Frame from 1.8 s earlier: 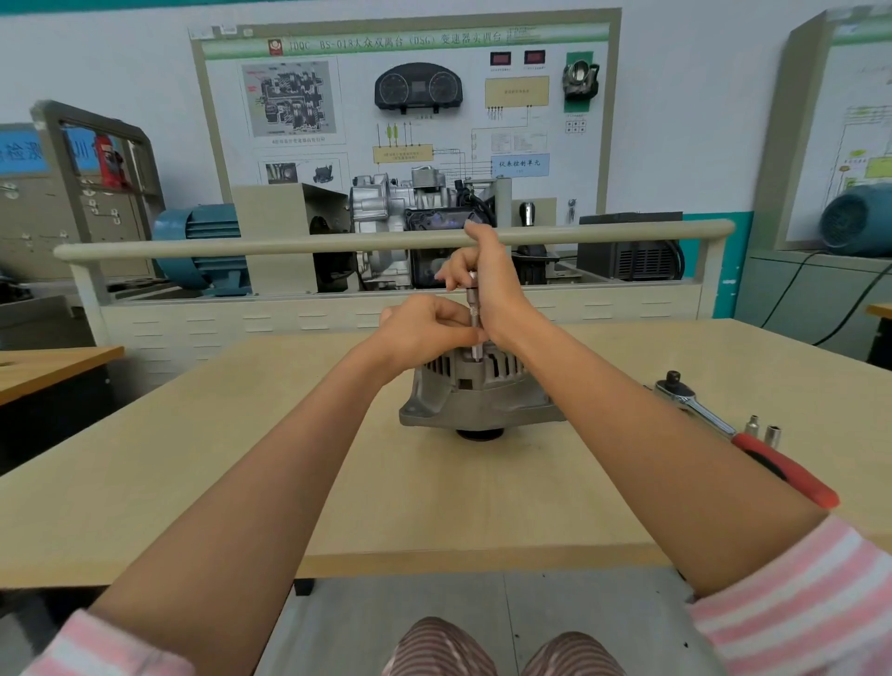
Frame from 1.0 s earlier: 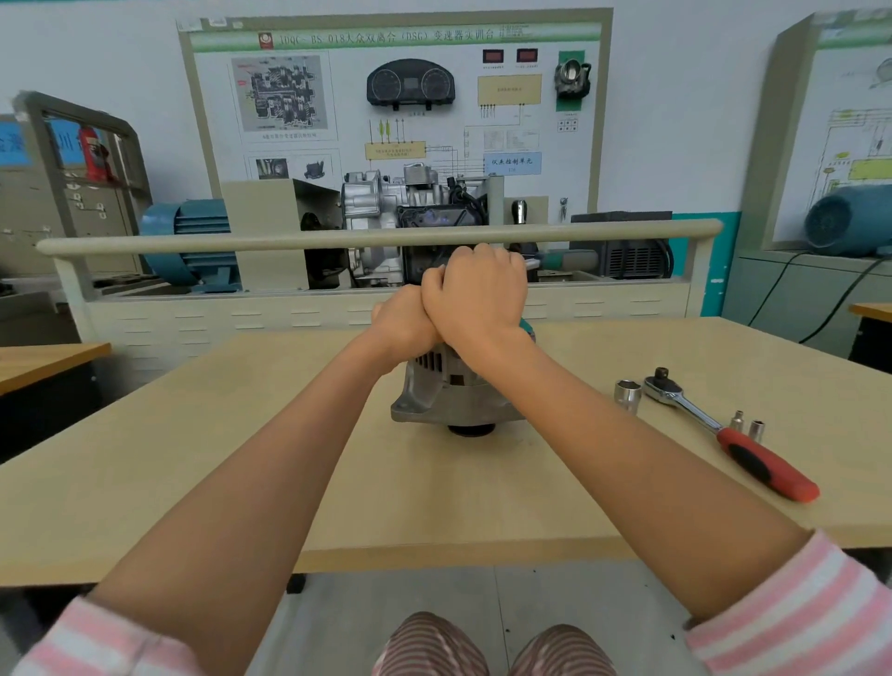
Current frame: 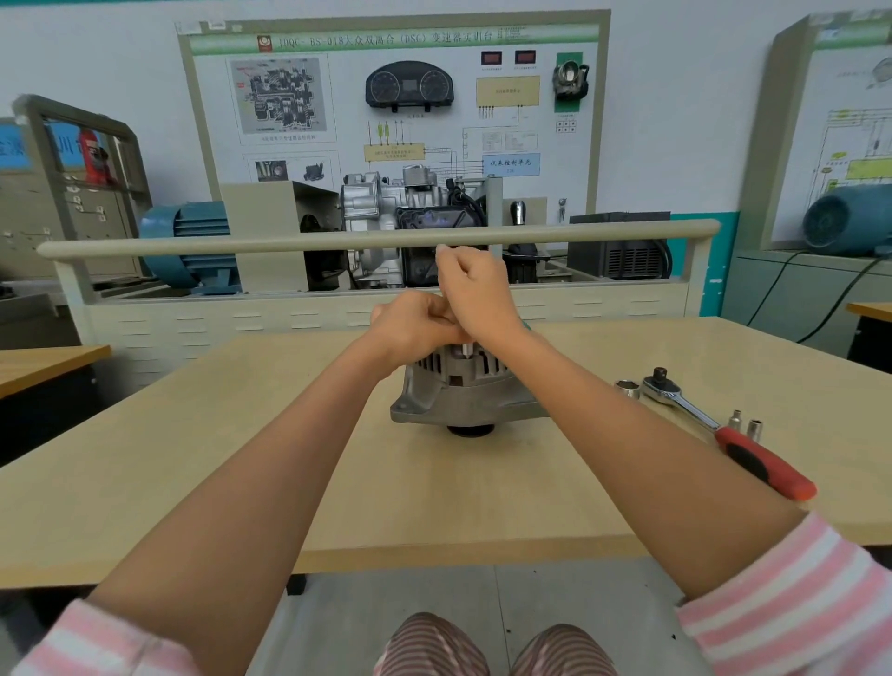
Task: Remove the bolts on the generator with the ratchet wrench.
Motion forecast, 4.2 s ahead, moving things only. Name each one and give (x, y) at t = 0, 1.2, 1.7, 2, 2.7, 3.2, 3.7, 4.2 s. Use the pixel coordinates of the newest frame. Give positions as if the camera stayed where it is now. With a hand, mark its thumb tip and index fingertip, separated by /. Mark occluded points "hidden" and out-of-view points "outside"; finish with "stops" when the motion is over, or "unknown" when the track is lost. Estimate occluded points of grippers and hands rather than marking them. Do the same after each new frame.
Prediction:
ratchet wrench with green-grey handle and socket extension: (464, 270) (448, 266) (519, 260) (466, 271) (468, 269) (509, 266) (402, 283) (436, 266)
left hand: (473, 335)/(469, 338) (476, 336)/(470, 339) (446, 322)/(456, 325) (474, 333)/(468, 338) (450, 327)/(455, 334) (446, 322)/(456, 324) (474, 338)/(463, 342) (460, 331)/(460, 335)
right hand: (441, 247)/(452, 289) (451, 248)/(444, 286) (429, 267)/(446, 268) (449, 251)/(450, 286) (446, 254)/(436, 286) (439, 270)/(441, 284) (439, 232)/(453, 270) (451, 248)/(437, 283)

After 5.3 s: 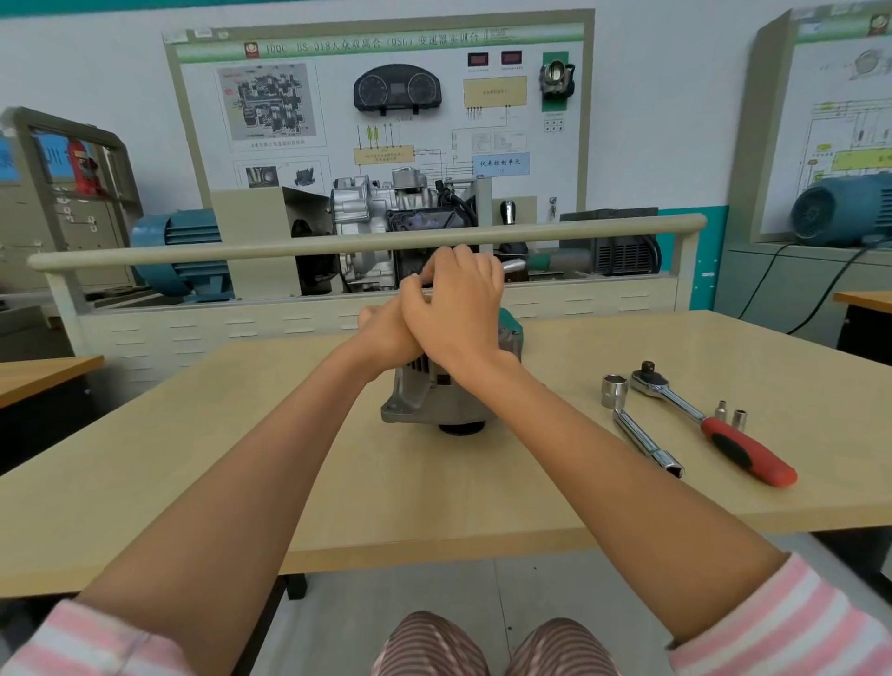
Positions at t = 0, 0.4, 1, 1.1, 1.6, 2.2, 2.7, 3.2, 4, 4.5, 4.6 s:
ratchet wrench with green-grey handle and socket extension: (513, 265) (443, 256) (448, 267) (447, 268) (521, 279) (451, 287) (444, 275) (451, 273) (447, 287) (511, 260) (526, 271)
left hand: (426, 320)/(446, 318) (459, 335)/(451, 331) (464, 330)/(447, 339) (448, 324)/(445, 326) (448, 321)/(448, 333) (467, 329)/(466, 331) (448, 330)/(446, 335) (468, 320)/(446, 329) (463, 330)/(462, 333) (452, 336)/(446, 339) (452, 330)/(445, 337)
right hand: (414, 270)/(425, 281) (403, 255)/(417, 289) (435, 245)/(432, 276) (418, 256)/(419, 290) (431, 258)/(443, 281) (444, 222)/(443, 269) (428, 249)/(426, 287) (432, 263)/(425, 267) (421, 266)/(427, 290) (422, 253)/(438, 280) (434, 261)/(448, 283)

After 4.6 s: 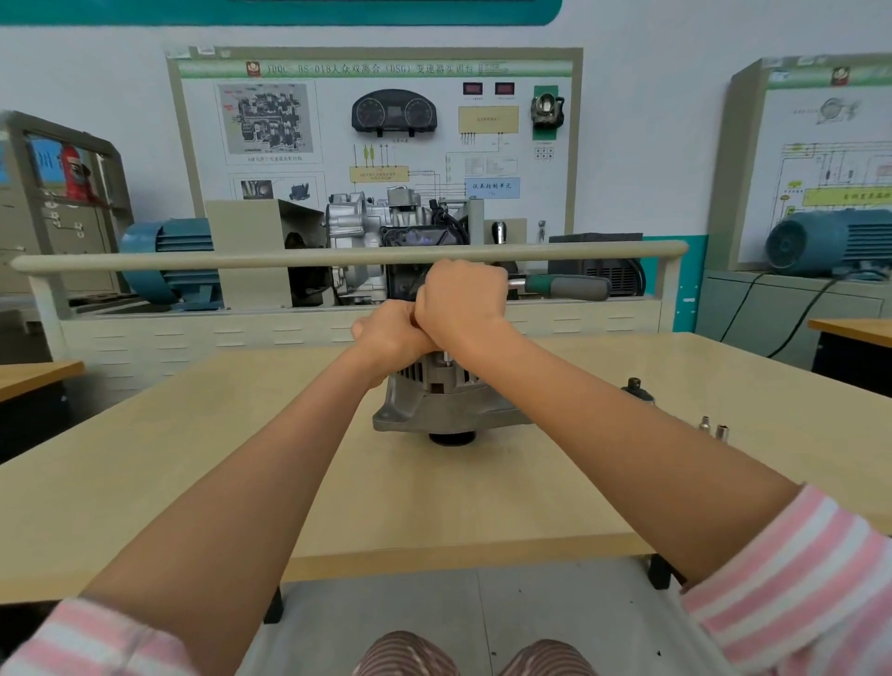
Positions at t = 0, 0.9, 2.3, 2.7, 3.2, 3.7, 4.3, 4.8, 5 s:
ratchet wrench with green-grey handle and socket extension: (520, 284) (443, 282) (442, 283) (533, 303) (496, 273) (446, 285) (513, 279) (445, 285) (431, 286)
left hand: (447, 340)/(439, 346) (450, 344)/(445, 343) (450, 346)/(447, 346) (461, 341)/(445, 339) (449, 343)/(454, 321) (453, 347)/(446, 348) (430, 336)/(435, 332) (457, 345)/(447, 356) (455, 344)/(448, 351)
right hand: (430, 272)/(445, 294) (421, 253)/(417, 299) (428, 254)/(425, 289) (405, 276)/(458, 258) (381, 270)/(420, 289) (416, 259)/(425, 290) (428, 278)/(441, 273) (434, 248)/(434, 281) (439, 239)/(442, 264)

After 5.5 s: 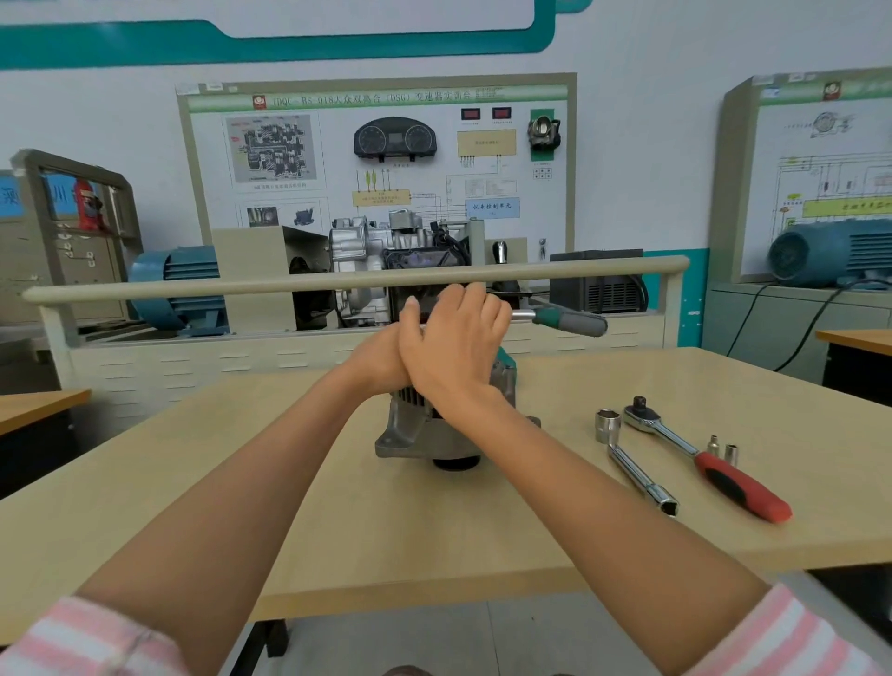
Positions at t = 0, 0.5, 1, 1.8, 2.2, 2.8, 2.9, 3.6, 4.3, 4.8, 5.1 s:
ratchet wrench with green-grey handle and socket extension: (523, 315) (432, 310) (437, 303) (430, 308) (430, 303) (491, 300) (444, 310) (482, 295) (432, 307) (499, 296) (439, 303)
left hand: (429, 358)/(436, 351) (453, 366)/(447, 379) (435, 366)/(439, 374) (457, 363)/(452, 376) (435, 369)/(441, 379) (441, 367)/(444, 371) (454, 365)/(455, 374) (426, 355)/(432, 339) (453, 364)/(454, 375) (430, 356)/(429, 325) (447, 366)/(440, 380)
right hand: (417, 296)/(443, 310) (440, 262)/(441, 304) (432, 275)/(418, 310) (445, 261)/(446, 300) (433, 275)/(419, 312) (422, 301)/(428, 321) (431, 288)/(430, 319) (412, 308)/(428, 306) (438, 267)/(425, 293) (410, 299)/(425, 300) (427, 271)/(427, 310)

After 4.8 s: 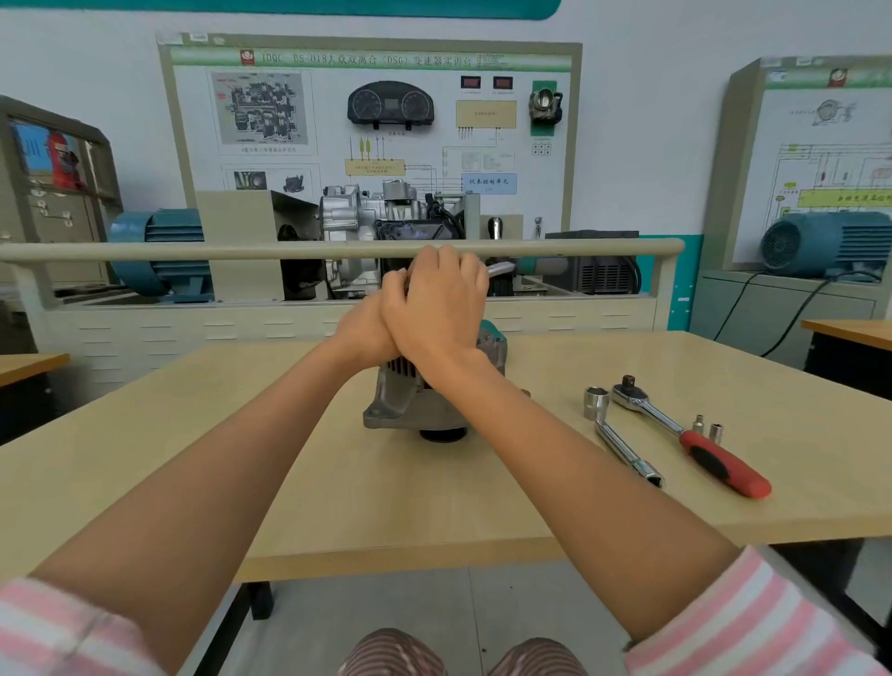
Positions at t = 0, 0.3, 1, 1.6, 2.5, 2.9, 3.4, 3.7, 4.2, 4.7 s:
ratchet wrench with green-grey handle and socket extension: (495, 266) (433, 270) (427, 273) (497, 267) (499, 262) (436, 276) (514, 274) (511, 280) (427, 277) (518, 277)
left hand: (421, 325)/(422, 295) (439, 336)/(431, 349) (439, 335)/(434, 347) (419, 332)/(416, 319) (429, 331)/(429, 316) (453, 337)/(445, 349) (416, 327)/(425, 328) (430, 332)/(426, 333) (452, 333)/(431, 356) (424, 324)/(425, 313)
right hand: (402, 265)/(418, 267) (421, 236)/(420, 276) (431, 238)/(416, 275) (401, 252)/(428, 245) (412, 260)/(414, 278) (435, 232)/(443, 256) (414, 267)/(437, 271) (416, 260)/(431, 277) (435, 231)/(442, 265) (420, 260)/(433, 273)

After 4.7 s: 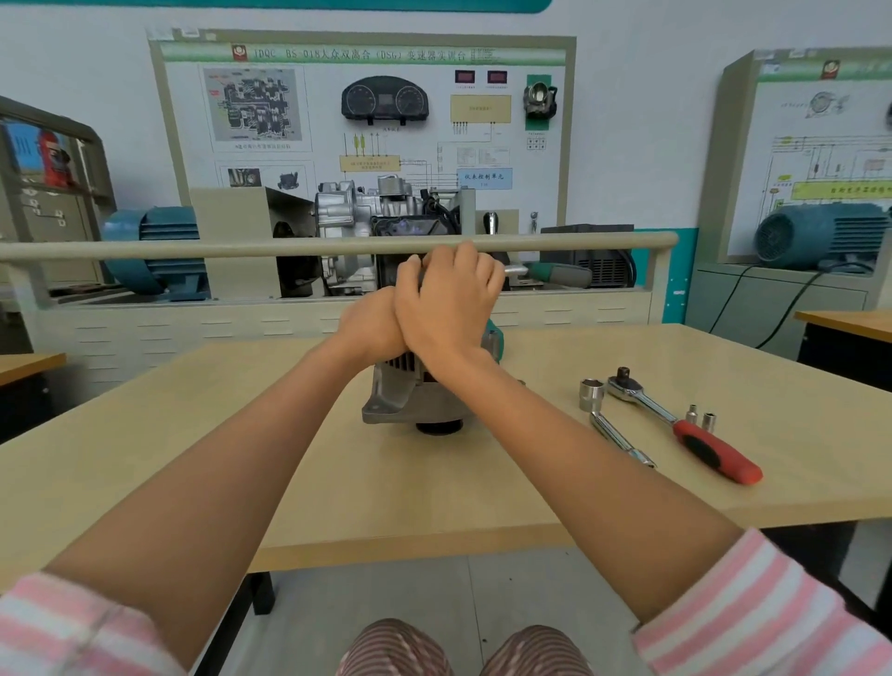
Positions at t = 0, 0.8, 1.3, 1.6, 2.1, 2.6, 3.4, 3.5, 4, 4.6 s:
ratchet wrench with green-grey handle and socket extension: (513, 270) (422, 271) (431, 267) (509, 265) (513, 266) (470, 263) (496, 264) (513, 270) (439, 268) (426, 265)
left hand: (420, 318)/(422, 307) (447, 324)/(418, 344) (421, 329)/(418, 345) (413, 320)/(422, 306) (406, 325)/(414, 329) (443, 328)/(437, 341) (411, 326)/(412, 337) (410, 323)/(414, 330) (447, 328)/(444, 339) (446, 330)/(449, 331)
right hand: (415, 254)/(429, 267) (432, 219)/(440, 258) (424, 233)/(408, 274) (416, 269)/(439, 261) (417, 282)/(450, 254) (426, 250)/(429, 277) (421, 261)/(432, 269) (426, 268)/(448, 265) (430, 246)/(424, 273) (437, 234)/(417, 265)

